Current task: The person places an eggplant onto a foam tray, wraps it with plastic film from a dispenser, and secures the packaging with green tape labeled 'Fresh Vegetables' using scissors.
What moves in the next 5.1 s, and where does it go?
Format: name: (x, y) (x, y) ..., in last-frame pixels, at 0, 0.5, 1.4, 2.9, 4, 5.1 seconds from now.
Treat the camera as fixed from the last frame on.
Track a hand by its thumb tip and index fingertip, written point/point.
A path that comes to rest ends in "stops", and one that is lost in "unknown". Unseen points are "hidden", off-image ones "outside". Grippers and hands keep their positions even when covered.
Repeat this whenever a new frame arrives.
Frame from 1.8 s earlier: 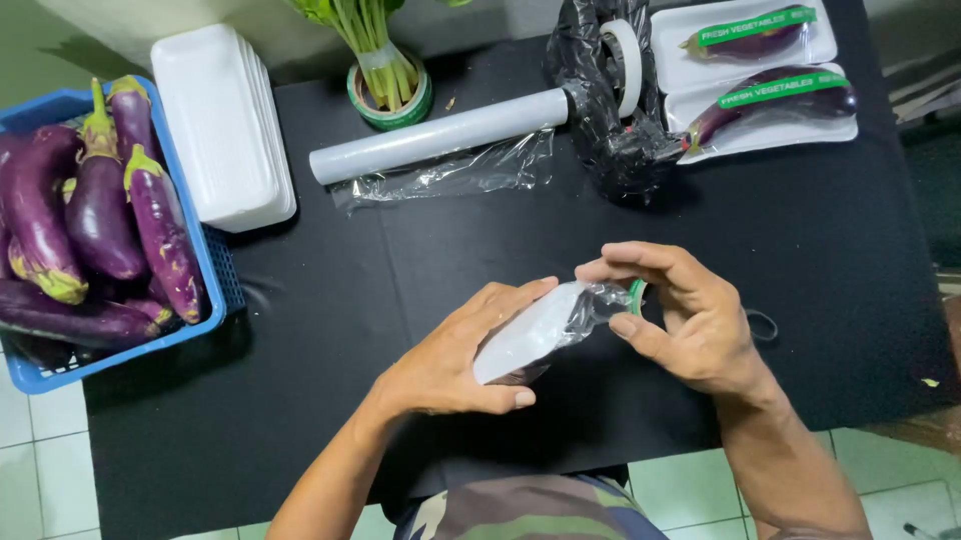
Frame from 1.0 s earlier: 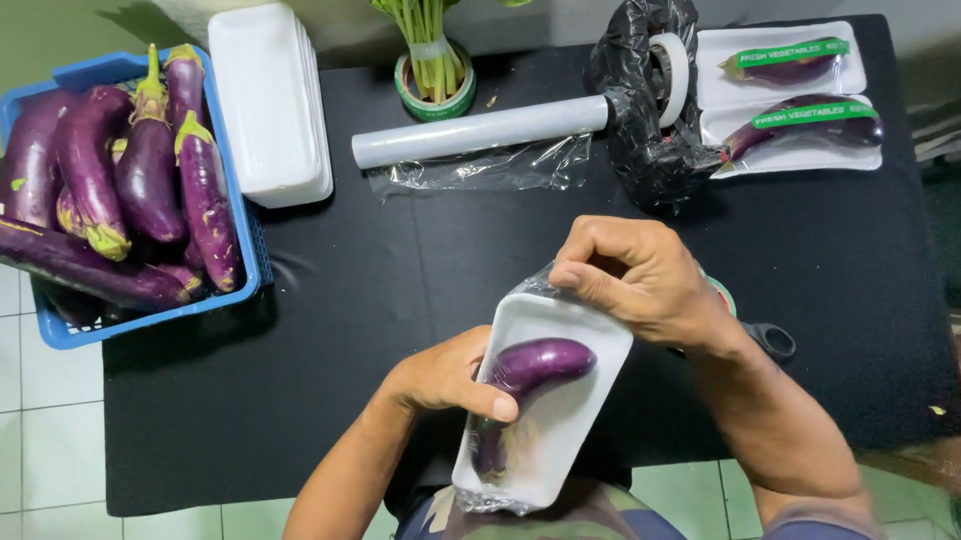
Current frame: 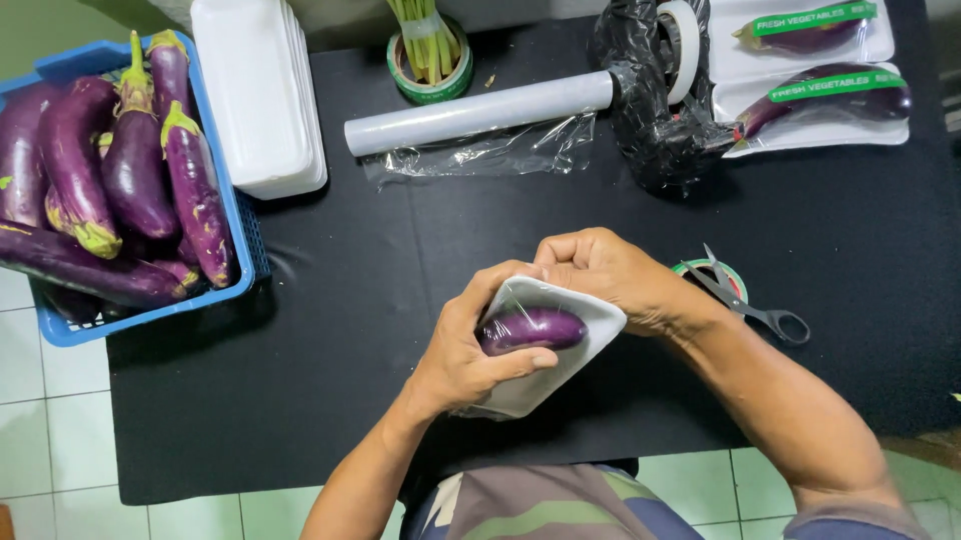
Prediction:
film-wrapped white foam tray with eggplant: (541, 345) (514, 324) (466, 274) (504, 359) (496, 360) (487, 351)
left hand: (555, 366)/(534, 270) (533, 316)/(506, 254) (405, 242)/(410, 233) (451, 387)/(531, 343) (454, 384)/(532, 323) (471, 329)/(552, 334)
right hand: (526, 272)/(544, 292) (610, 211)/(533, 221) (537, 269)/(517, 262) (566, 239)/(563, 257) (558, 303)/(567, 302) (524, 266)/(536, 276)

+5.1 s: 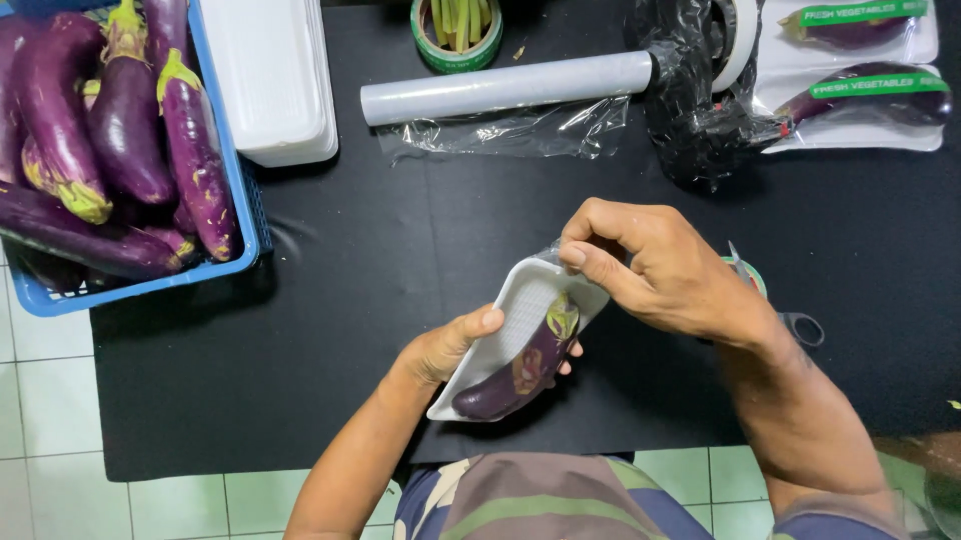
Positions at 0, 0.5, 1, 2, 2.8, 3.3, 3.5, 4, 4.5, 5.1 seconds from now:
film-wrapped white foam tray with eggplant: (515, 341) (529, 360) (535, 356) (543, 344) (518, 346) (523, 350) (526, 351) (526, 355) (522, 337) (522, 296)
left hand: (502, 317)/(578, 324) (524, 352)/(588, 308) (543, 351)/(601, 276) (531, 291)/(522, 272) (497, 251)/(500, 278) (502, 241)/(507, 271) (503, 242)/(506, 292) (502, 245)/(503, 299) (457, 238)/(474, 297) (445, 228)/(474, 252)
right hand: (562, 253)/(572, 264) (562, 254)/(578, 272) (564, 244)/(578, 266) (517, 258)/(536, 280) (591, 259)/(540, 247) (583, 246)/(538, 271) (585, 246)/(545, 272) (578, 251)/(548, 286) (608, 266)/(547, 287) (620, 266)/(579, 289)

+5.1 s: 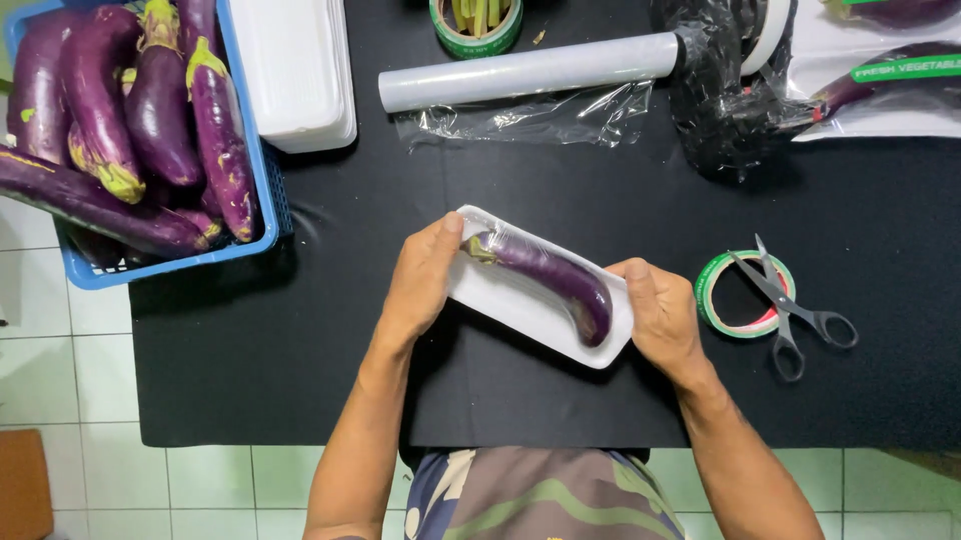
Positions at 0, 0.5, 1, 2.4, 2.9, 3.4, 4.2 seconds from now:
film-wrapped white foam tray with eggplant: (538, 287) (539, 284) (555, 263) (531, 264) stops
left hand: (458, 214)/(488, 240) (452, 220)/(460, 270) (433, 186)/(484, 198) (760, 147)/(761, 111) (810, 111)/(760, 109) (800, 114)/(751, 110) (497, 215)/(470, 193)
right hand: (637, 257)/(595, 280) (645, 239)/(602, 276) (653, 284)/(650, 265) (794, 83)/(790, 85) (793, 134)/(790, 148) (803, 136)/(802, 148) (535, 186)/(535, 203)

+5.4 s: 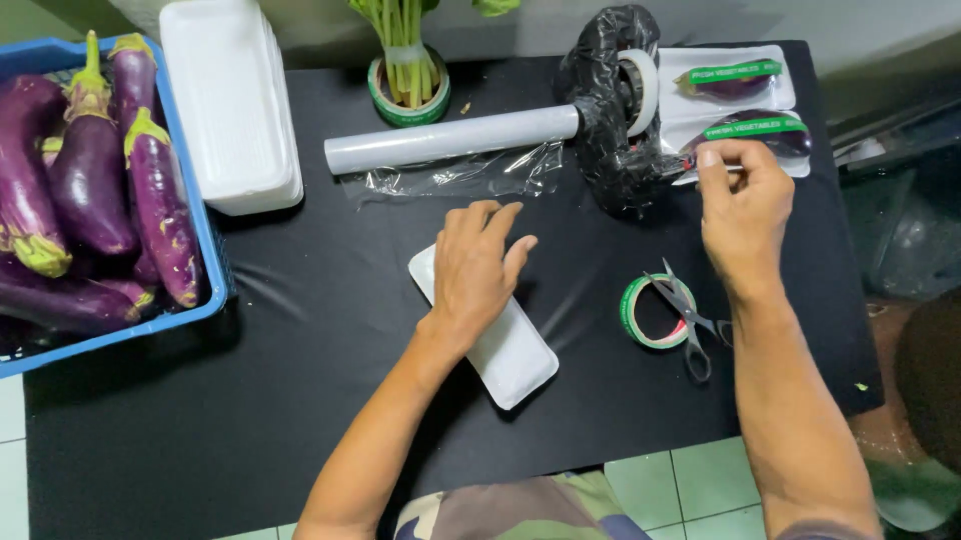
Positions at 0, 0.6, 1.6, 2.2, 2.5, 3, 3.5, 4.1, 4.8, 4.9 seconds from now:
left hand: (530, 243)/(516, 206) (649, 190)/(645, 161) (681, 163)/(648, 158) (559, 277)/(559, 282) (487, 272)/(490, 276) (443, 311)/(404, 259) (446, 309)/(418, 266) stops
right hand: (706, 153)/(700, 152) (700, 124)/(696, 145) (688, 175)/(683, 192) (560, 292)/(557, 289) (501, 292)/(501, 288) (428, 263)/(440, 277) (435, 262)/(452, 277) (440, 266)/(451, 282) (431, 262)/(449, 278) (429, 268)/(449, 282)

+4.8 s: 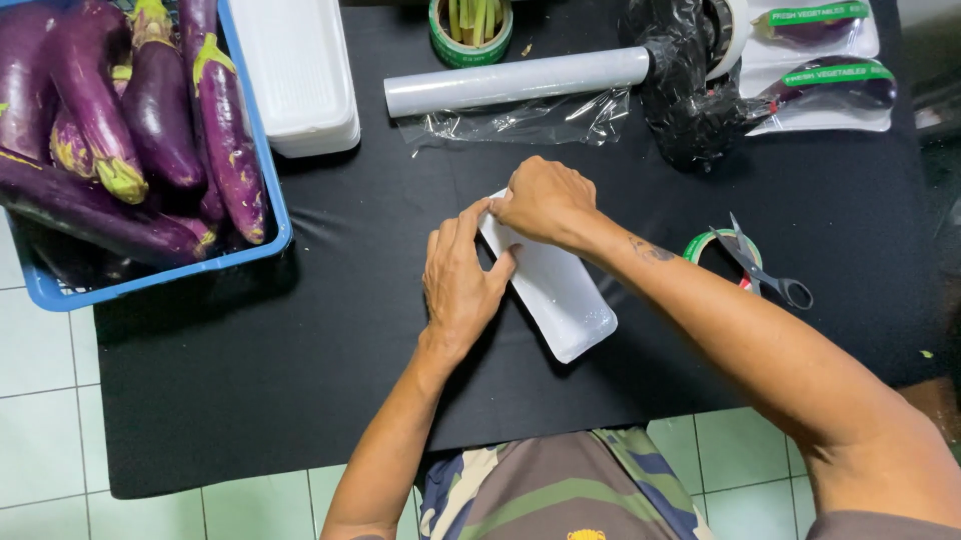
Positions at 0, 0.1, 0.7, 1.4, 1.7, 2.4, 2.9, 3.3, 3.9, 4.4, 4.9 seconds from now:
left hand: (514, 255)/(485, 208) (515, 254)/(486, 209) (519, 255)/(495, 208) (560, 244)/(558, 222) (720, 162)/(714, 102) (782, 103)/(732, 108) (772, 141)/(750, 139) (672, 185)/(669, 187) (520, 172)/(521, 174) (488, 247)/(469, 201) (496, 239)/(481, 206)
right hand: (496, 206)/(513, 223) (495, 211)/(513, 227) (516, 230)/(528, 246) (756, 161)/(752, 167) (759, 81)/(751, 83) (770, 117)/(763, 131) (767, 156)/(748, 174) (654, 211)/(647, 209) (546, 198)/(545, 203) (508, 228)/(524, 234) (512, 226)/(535, 233)

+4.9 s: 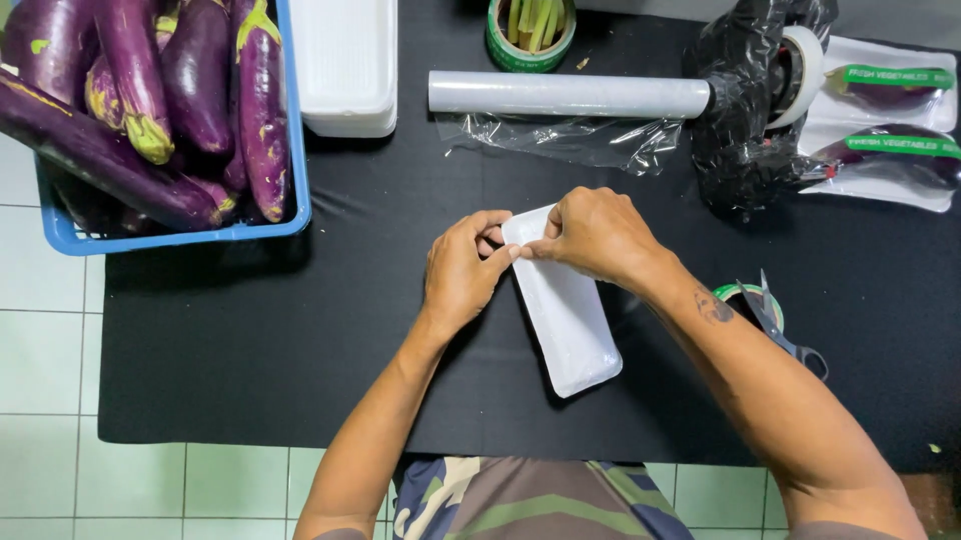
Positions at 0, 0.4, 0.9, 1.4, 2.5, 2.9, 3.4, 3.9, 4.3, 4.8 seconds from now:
left hand: (516, 256)/(508, 219) (513, 249)/(511, 218) (771, 210)/(780, 154) (790, 202)/(783, 164) (667, 271)/(661, 268) (569, 262)/(567, 262) (538, 269)/(511, 212) (543, 295)/(531, 212) (576, 238)/(575, 173) (755, 199)/(764, 161)
right hand: (536, 247)/(558, 259) (606, 247)/(631, 257) (821, 139)/(807, 152) (811, 194)/(801, 206) (657, 280)/(651, 287) (591, 275)/(587, 269) (555, 288)/(571, 299) (576, 286)/(592, 269) (834, 189)/(837, 196) (832, 139)/(817, 158)

